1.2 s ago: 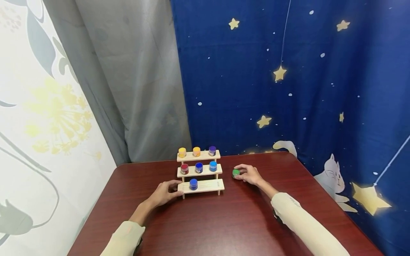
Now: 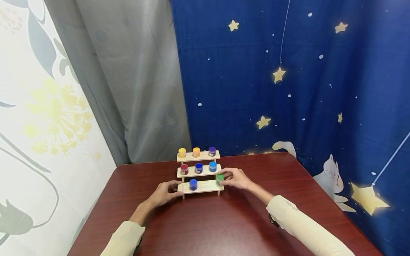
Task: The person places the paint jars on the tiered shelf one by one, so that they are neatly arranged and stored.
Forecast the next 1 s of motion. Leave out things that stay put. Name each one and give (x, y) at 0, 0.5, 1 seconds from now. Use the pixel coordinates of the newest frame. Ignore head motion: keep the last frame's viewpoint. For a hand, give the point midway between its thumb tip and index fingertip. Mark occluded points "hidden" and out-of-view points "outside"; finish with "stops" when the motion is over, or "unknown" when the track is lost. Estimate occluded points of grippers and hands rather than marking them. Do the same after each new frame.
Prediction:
green paint jar: (220, 179) (214, 182) (209, 184)
right hand: (215, 180) (210, 182) (205, 184)

